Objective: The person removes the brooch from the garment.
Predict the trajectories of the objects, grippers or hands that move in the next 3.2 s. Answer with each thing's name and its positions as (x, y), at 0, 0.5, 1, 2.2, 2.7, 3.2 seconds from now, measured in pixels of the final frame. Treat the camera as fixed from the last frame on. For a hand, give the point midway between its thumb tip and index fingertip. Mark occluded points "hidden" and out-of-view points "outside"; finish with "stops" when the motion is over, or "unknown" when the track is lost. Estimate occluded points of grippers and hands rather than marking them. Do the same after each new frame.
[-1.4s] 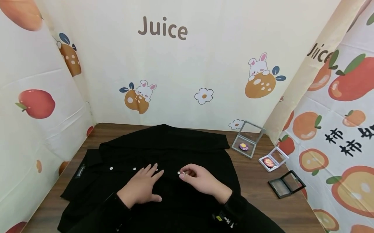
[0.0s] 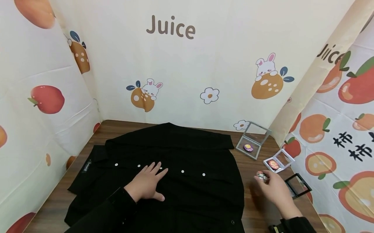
small ornate metallic brooch: (263, 177) (279, 185) (282, 189) stops
right hand: (259, 176) (280, 186) (286, 194) stops

